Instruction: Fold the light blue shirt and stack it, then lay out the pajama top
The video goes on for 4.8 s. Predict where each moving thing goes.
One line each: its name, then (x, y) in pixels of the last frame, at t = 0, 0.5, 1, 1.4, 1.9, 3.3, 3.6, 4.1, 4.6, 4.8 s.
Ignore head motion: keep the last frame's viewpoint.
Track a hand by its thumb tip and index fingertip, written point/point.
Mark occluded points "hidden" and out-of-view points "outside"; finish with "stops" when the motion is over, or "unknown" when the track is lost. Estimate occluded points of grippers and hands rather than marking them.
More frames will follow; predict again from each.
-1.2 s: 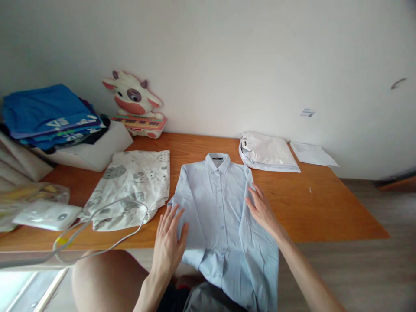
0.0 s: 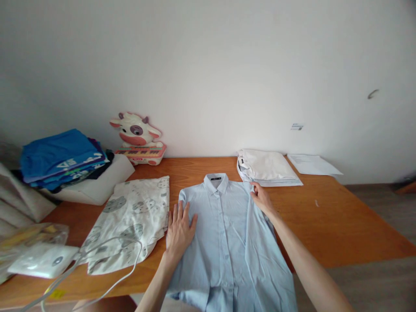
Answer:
light blue button-up shirt: (224, 244) (221, 241) (218, 243) (194, 228) stops
white patterned pajama top: (130, 221) (130, 221) (130, 221) (130, 221) (130, 221) (130, 221) (130, 221) (130, 221) (131, 206) (129, 196)
left hand: (195, 216)/(189, 203) (194, 216)/(189, 203) (194, 216)/(189, 203) (194, 216)/(189, 203) (194, 216)/(188, 202) (192, 209)/(185, 197) (186, 207)/(181, 196) (170, 200)/(166, 191) (163, 201)/(162, 190) (157, 193)/(157, 185)
right hand: (253, 192)/(250, 185) (260, 190)/(255, 190) (255, 190)/(244, 191) (252, 186)/(250, 189) (248, 187)/(250, 187) (232, 201)/(236, 188) (226, 198)/(230, 186) stops

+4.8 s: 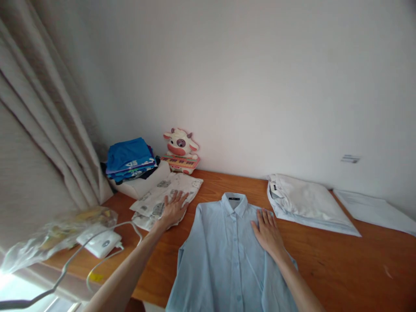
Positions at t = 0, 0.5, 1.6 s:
light blue button-up shirt: (234, 258) (234, 258) (236, 266)
left hand: (187, 203)/(189, 194) (213, 233)/(212, 220) unknown
right hand: (254, 223)/(259, 211) (261, 227)/(262, 214) outside

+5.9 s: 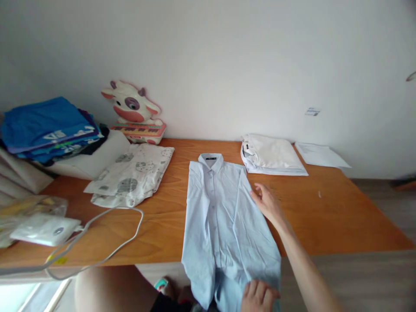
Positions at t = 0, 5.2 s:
right hand: (250, 191)/(251, 185) (244, 284)/(237, 280)

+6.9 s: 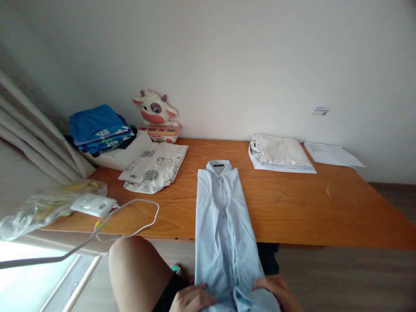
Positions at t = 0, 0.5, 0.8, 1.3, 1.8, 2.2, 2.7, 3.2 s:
light blue button-up shirt: (224, 238) (222, 208) (222, 206) (217, 200) stops
left hand: (208, 311)/(218, 311) (201, 188)/(202, 192) (203, 184)/(198, 178) (190, 223)/(182, 212) (202, 229)/(199, 215) (198, 226)/(197, 215) (203, 184)/(203, 175) (201, 181)/(199, 174)
right hand: (260, 303)/(252, 294) (235, 184)/(232, 181) (236, 185)/(237, 173) (245, 217)/(248, 201) (248, 217)/(246, 203) (247, 215)/(243, 207) (219, 192)/(219, 179) (218, 191)/(219, 178)

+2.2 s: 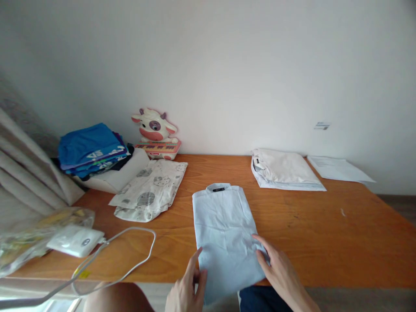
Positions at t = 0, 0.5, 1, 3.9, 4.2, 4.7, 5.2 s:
light blue button-up shirt: (226, 240) (226, 240) (226, 240) (291, 214) (304, 152) (283, 164) (283, 164)
white patterned pajama top: (150, 188) (150, 188) (150, 188) (150, 188) (150, 188) (150, 188) (179, 215)
left hand: (201, 267)/(200, 251) (206, 210)/(204, 199) (203, 208)/(201, 198) (237, 204)/(239, 207) (262, 151)/(260, 152) (182, 194)/(179, 188) (202, 219)/(204, 221)
right hand: (259, 250)/(253, 237) (224, 219)/(222, 202) (222, 217)/(223, 201) (331, 205)/(321, 188) (337, 149)/(335, 143) (279, 219)/(278, 204) (272, 220)/(271, 206)

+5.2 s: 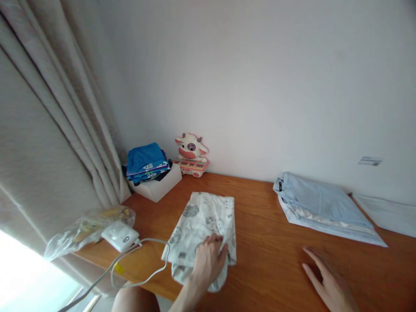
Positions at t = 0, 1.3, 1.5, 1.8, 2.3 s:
white patterned pajama top: (203, 234) (240, 256) (240, 256) (240, 250) (239, 256)
left hand: (224, 244)/(226, 246) (213, 200)/(207, 189) (220, 258)/(223, 248) (223, 284)/(223, 274) (191, 275)/(190, 276)
right hand: (305, 267)/(303, 248) (278, 207)/(284, 194) (267, 274)/(264, 257) (259, 296)/(259, 269) (275, 280)/(273, 270)

